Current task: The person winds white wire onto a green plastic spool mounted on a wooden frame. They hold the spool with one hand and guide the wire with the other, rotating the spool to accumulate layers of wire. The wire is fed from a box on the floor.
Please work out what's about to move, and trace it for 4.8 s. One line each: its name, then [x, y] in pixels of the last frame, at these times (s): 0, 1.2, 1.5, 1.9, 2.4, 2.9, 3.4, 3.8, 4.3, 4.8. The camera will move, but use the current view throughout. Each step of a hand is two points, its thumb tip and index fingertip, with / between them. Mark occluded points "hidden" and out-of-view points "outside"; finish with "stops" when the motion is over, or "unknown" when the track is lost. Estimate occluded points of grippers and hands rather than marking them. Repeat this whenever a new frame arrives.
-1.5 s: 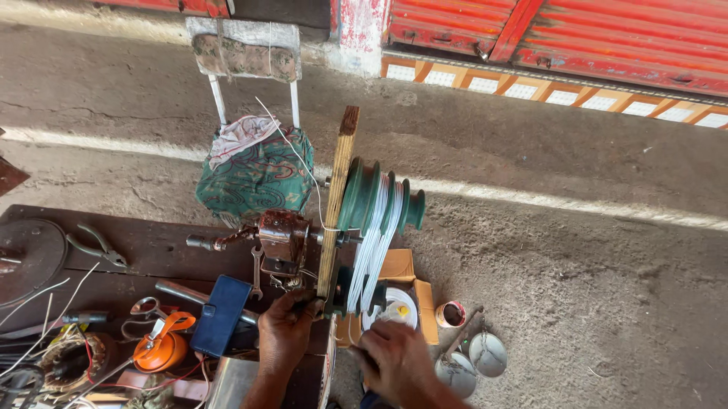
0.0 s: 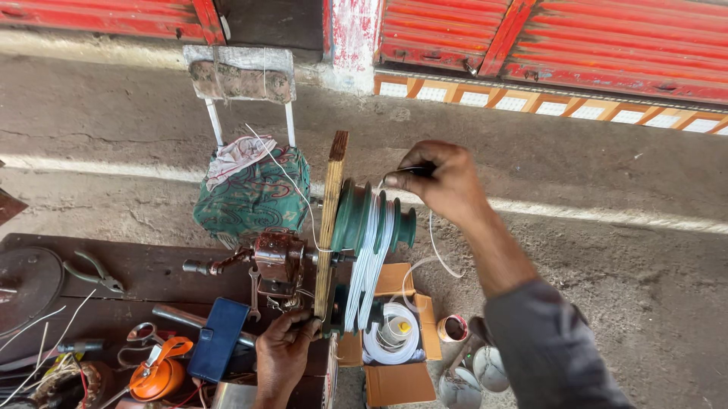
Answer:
right hand: [394, 181]/[404, 176] [380, 180]/[391, 182] [363, 272]/[361, 269] [351, 363]/[366, 361] [384, 185]/[386, 185] [352, 359]/[361, 369] [385, 202]/[405, 191] [357, 268]/[361, 265] [344, 347]/[363, 340] [378, 202]/[372, 201]

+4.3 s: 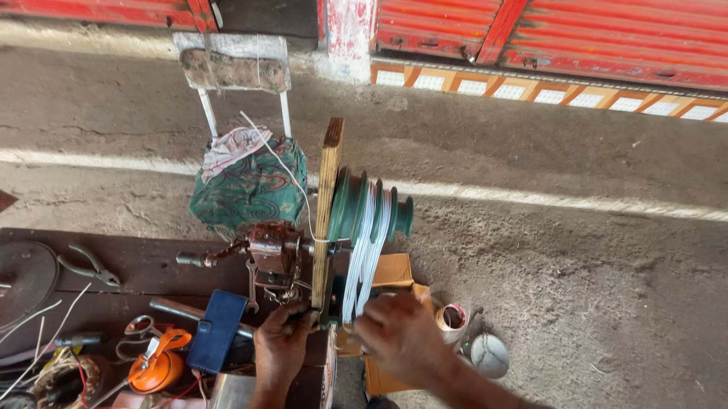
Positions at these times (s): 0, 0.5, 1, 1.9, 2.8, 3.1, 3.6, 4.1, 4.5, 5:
right hand: [343, 336]/[362, 329] [376, 191]/[369, 191] [347, 345]/[358, 361] [359, 275]/[359, 280] [384, 157]/[391, 158] [359, 277]/[354, 275] [348, 326]/[372, 323] [366, 156]/[374, 161] [347, 310]/[347, 316] [345, 280]/[383, 281]

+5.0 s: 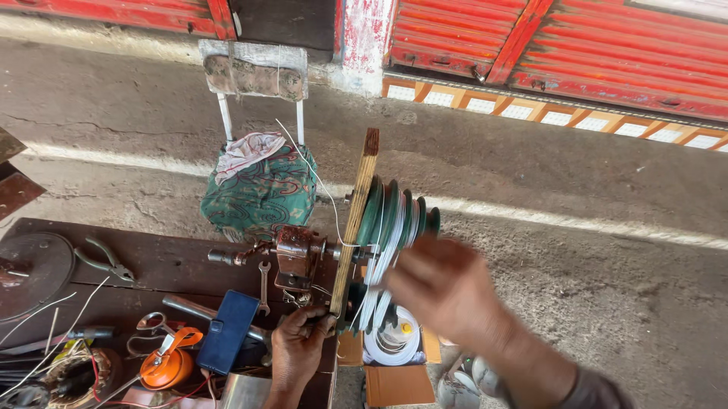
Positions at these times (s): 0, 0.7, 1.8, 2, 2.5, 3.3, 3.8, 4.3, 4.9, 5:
right hand: [371, 285]/[410, 288] [352, 309]/[358, 328] [354, 304]/[356, 309] [345, 366]/[349, 366] [401, 160]/[411, 161] [352, 345]/[363, 347] [380, 182]/[385, 188] [347, 371]/[359, 374] [393, 169]/[402, 173] [381, 188]/[384, 193]

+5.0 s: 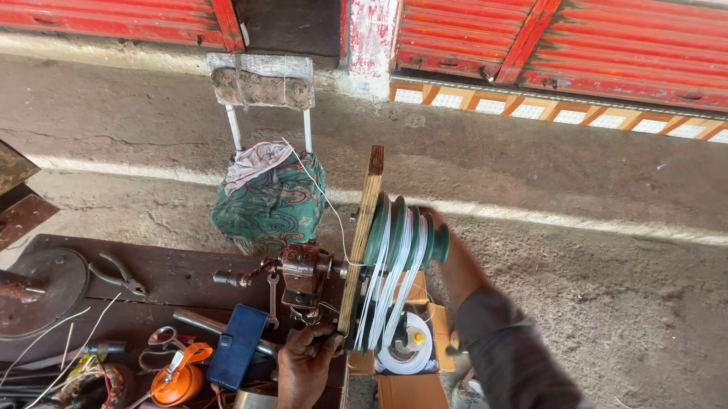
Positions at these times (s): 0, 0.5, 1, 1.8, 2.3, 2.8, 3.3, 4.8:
right hand: [388, 200]/[391, 204] [360, 383]/[367, 381] [418, 168]/[431, 163] [363, 371]/[375, 366] [395, 186]/[396, 189] [356, 375]/[364, 379] [398, 204]/[420, 189] [389, 234]/[379, 243]

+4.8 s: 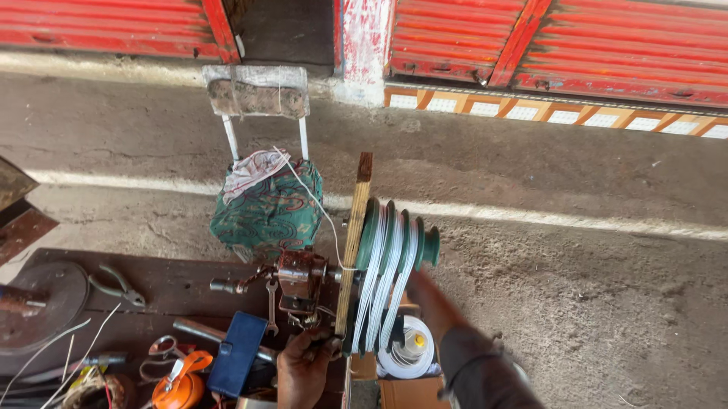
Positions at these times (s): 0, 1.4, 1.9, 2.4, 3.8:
white wire: [386, 284] [388, 278] [379, 286] [397, 277] [404, 279]
green stepped spool on wooden frame: [374, 241] [378, 238] [376, 237] [387, 236] [394, 236]
left hand: [331, 339]/[330, 329] [335, 341]/[331, 333] [335, 339]/[334, 332] [348, 353]/[342, 334] [354, 351]/[365, 338]
right hand: [385, 238]/[376, 247] [361, 352]/[367, 362] [401, 266]/[413, 269] [412, 195]/[413, 198] [384, 236]/[380, 240]

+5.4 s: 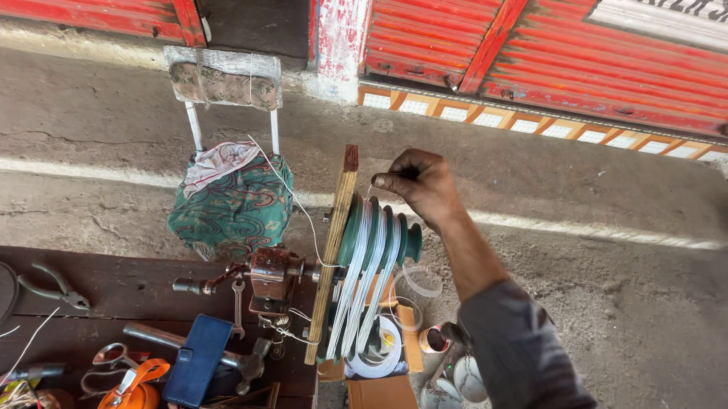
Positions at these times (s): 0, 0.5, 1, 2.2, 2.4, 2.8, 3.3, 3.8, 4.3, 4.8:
right hand: [379, 182]/[391, 183] [338, 314]/[336, 321] [353, 336]/[385, 347] [329, 391]/[351, 393] [371, 276]/[396, 280] [355, 211]/[354, 216] outside/[342, 406] [374, 174]/[382, 180] [321, 378]/[326, 384] [362, 222]/[388, 204]

